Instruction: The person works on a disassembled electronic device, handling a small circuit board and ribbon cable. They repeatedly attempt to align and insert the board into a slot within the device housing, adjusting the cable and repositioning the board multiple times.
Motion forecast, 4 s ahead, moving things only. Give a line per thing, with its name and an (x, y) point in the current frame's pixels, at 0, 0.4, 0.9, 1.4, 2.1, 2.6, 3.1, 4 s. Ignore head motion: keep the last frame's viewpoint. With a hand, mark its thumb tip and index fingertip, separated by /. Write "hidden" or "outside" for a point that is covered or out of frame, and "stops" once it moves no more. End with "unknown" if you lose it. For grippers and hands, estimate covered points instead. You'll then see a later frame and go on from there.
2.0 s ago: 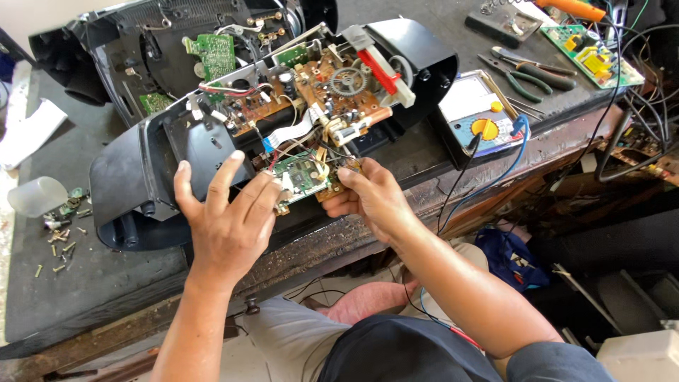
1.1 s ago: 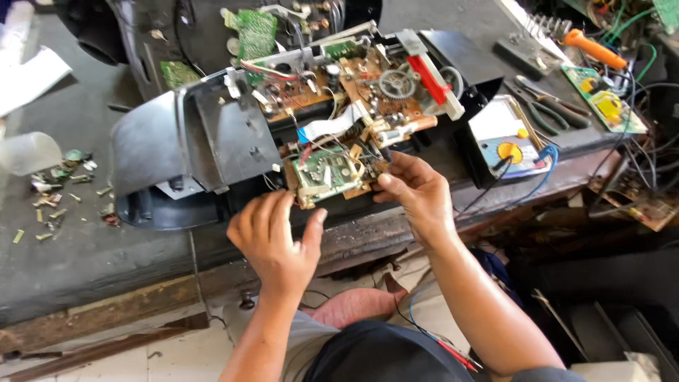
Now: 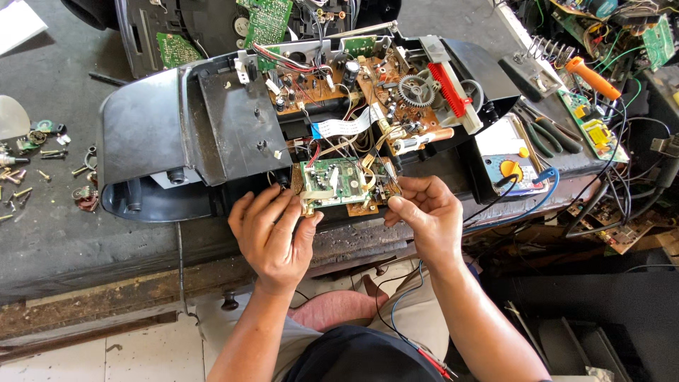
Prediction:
black boombox housing with electronics: (306, 125) (306, 125) (306, 125) (312, 118) (304, 111) (314, 106) (322, 91) (311, 88)
small green and brown circuit board: (344, 185) (343, 185) (342, 184) (342, 170) (336, 155) (347, 145) (353, 133) (341, 127)
left hand: (321, 214)/(301, 200) (326, 218)/(306, 205) (325, 216)/(304, 203) (321, 200)/(302, 193) (316, 191)/(279, 181) (313, 172)/(278, 163) (305, 151)/(282, 149) (300, 140)/(276, 145)
right hand: (392, 202)/(400, 185) (391, 199)/(397, 181) (390, 200)/(399, 173) (378, 190)/(398, 168) (378, 173)/(392, 151) (391, 167)/(406, 148) (414, 129)/(409, 130) (423, 187)/(417, 169)

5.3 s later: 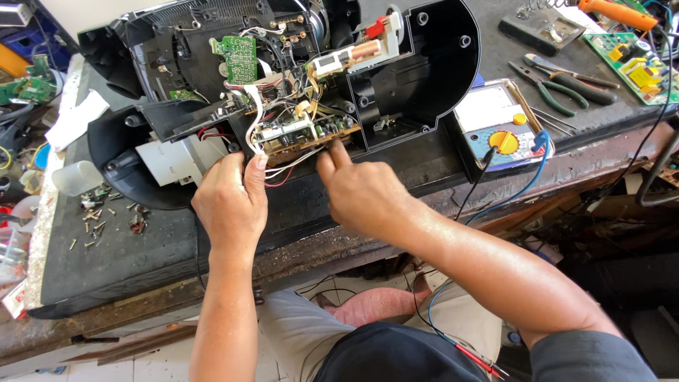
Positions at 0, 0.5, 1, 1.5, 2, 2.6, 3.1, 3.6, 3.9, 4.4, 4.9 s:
black boombox housing with electronics: (286, 108) (286, 105) (284, 101) (286, 102) (301, 138) (305, 138) (314, 141) (319, 147) (324, 147) (331, 148) (330, 147)
small green and brown circuit board: (301, 136) (301, 137) (300, 138) (304, 138) (323, 178) (335, 181) (328, 190) stops
left hand: (261, 159)/(247, 161) (261, 163)/(245, 163) (262, 163)/(247, 163) (263, 163)/(248, 163) (288, 214)/(268, 203) (326, 151)/(305, 171) (327, 147)/(335, 91) (326, 147)/(343, 67) (323, 144)/(345, 64) (330, 127)/(365, 69) (329, 135)/(364, 70)
right hand: (337, 203)/(327, 157) (317, 196)/(280, 165) (313, 193)/(294, 162) (318, 185)/(304, 168) (342, 211)/(327, 204) (339, 216)/(331, 218) (339, 221)/(330, 219) (343, 224)/(329, 220) (336, 221)/(320, 206) (331, 229)/(318, 204) (334, 222)/(322, 209)

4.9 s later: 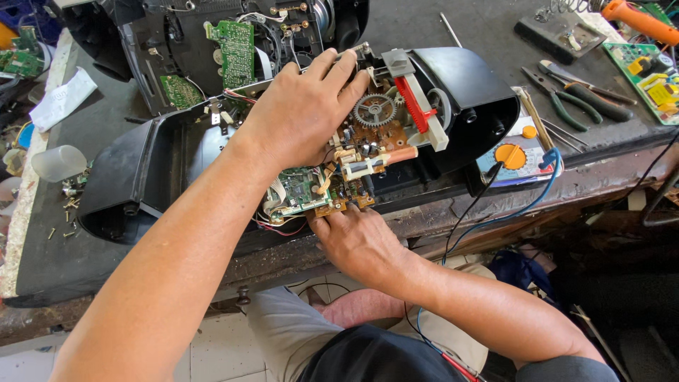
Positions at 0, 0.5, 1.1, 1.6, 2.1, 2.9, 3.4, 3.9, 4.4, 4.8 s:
black boombox housing with electronics: (325, 149) (328, 149) (326, 148) (318, 145) (316, 145) (294, 142) (273, 102) (273, 98) (275, 105) (268, 104)
small green and brown circuit board: (316, 192) (318, 196) (314, 193) (314, 190) (312, 188) (305, 185) (282, 131) (282, 133) (284, 141) (278, 140)
left hand: (324, 135)/(366, 69) (331, 139)/(365, 67) (325, 142)/(362, 73) (321, 140)/(345, 60) (317, 141)/(346, 67) (278, 223)/(227, 194) (229, 139)/(215, 118) (236, 147)/(216, 123) (238, 179)/(210, 131) (226, 168)/(214, 130)
right hand: (325, 228)/(312, 214) (323, 247)/(316, 218) (319, 243)/(311, 210) (333, 275)/(333, 236) (329, 268)/(329, 230) (365, 195)/(375, 173) (340, 105)/(358, 119) (335, 121)/(356, 119) (327, 140)/(345, 119) (325, 135)/(327, 133)

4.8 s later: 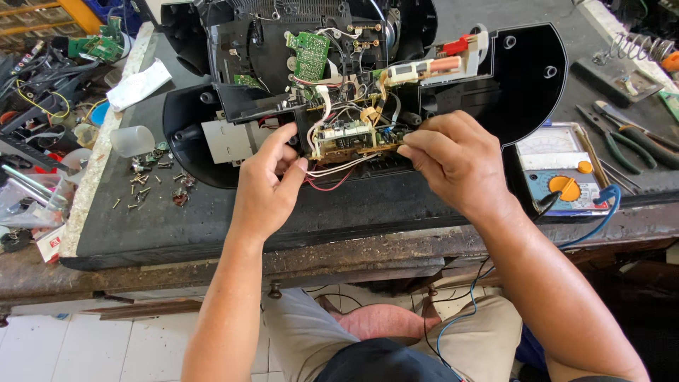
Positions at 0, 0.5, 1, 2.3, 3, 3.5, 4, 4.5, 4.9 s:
black boombox housing with electronics: (352, 108) (357, 116) (357, 124) (342, 120) (338, 114) (341, 130) (348, 145) (350, 146) (347, 155)
small green and brown circuit board: (355, 142) (348, 145) (348, 152) (368, 151) (371, 146) (376, 164) (390, 190) (385, 191) (370, 190)
left hand: (299, 163)/(294, 127) (302, 175)/(294, 131) (308, 188)/(300, 136) (315, 166)/(300, 127) (309, 162)/(294, 128) (322, 193)/(298, 155) (333, 217)/(313, 185) (341, 223)/(313, 185) (331, 226)/(318, 207)
right hand: (403, 143)/(405, 141) (401, 147)/(404, 140) (406, 157)/(404, 156) (395, 215)/(400, 178) (375, 206)/(360, 157) (392, 234)/(401, 191) (422, 234)/(414, 202) (425, 235)/(417, 205) (459, 230)/(458, 222)

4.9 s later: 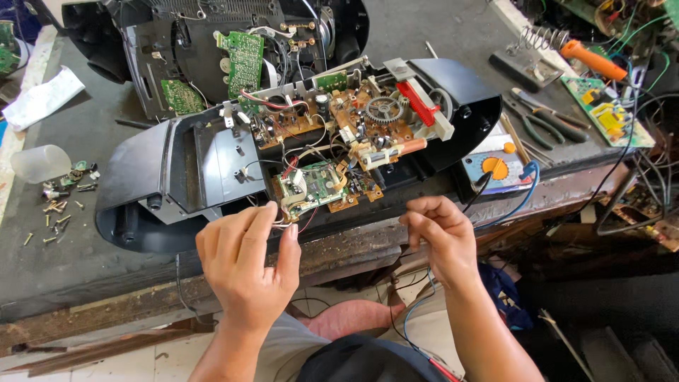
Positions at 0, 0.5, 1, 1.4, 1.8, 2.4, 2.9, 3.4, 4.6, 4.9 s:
small green and brown circuit board: (326, 186) (352, 189) (333, 185) stops
left hand: (291, 227)/(275, 209) (348, 191)/(352, 178) (338, 141)/(336, 122) (340, 139)/(340, 125) (338, 149)/(340, 131) (332, 132)/(331, 140) (335, 131)/(330, 153) (330, 132)/(334, 152) (341, 134)/(348, 139) (340, 134)/(348, 143)
right hand: (414, 216)/(413, 208) (379, 201)/(363, 200) (379, 220)/(368, 212) (425, 197)/(416, 185) (372, 142)/(374, 127) (341, 166)/(336, 144) (356, 183)/(335, 142) (352, 183)/(326, 141) (372, 170)/(339, 140) (373, 169)/(343, 138)

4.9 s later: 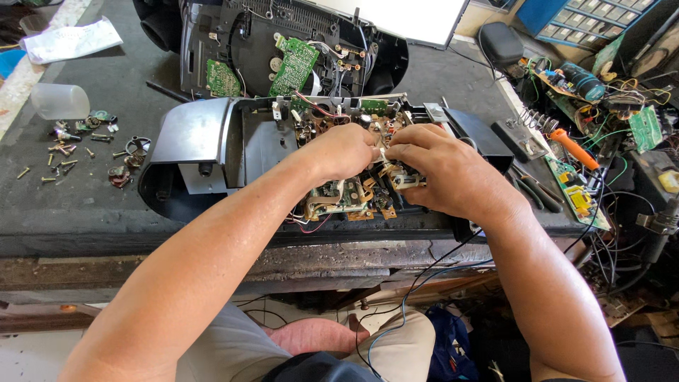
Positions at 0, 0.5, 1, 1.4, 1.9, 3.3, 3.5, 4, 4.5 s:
black boombox housing with electronics: (318, 164) (321, 167) (334, 158) stops
small green and brown circuit board: (347, 196) (347, 196) (348, 197) (356, 195) (360, 199) (457, 224) stops
white ribbon cable with blue tip: (380, 152) (375, 151) (343, 135) (369, 156) (384, 146) (399, 228) (401, 226) (463, 214) (433, 211)
left hand: (378, 153)/(379, 163) (371, 152)/(369, 160) (346, 128)/(347, 125) (371, 147)/(377, 136) (377, 142)/(387, 130) (398, 232)/(406, 213) (420, 235)/(429, 218) (475, 227)/(481, 227) (442, 218)/(450, 218)
right hand: (403, 190)/(387, 156) (406, 197)/(388, 155) (399, 224)/(385, 223) (386, 223)/(368, 213) (373, 206)/(345, 227) (416, 254)/(403, 257) (435, 234)/(412, 233) (460, 217)/(454, 227) (439, 215)/(434, 229)

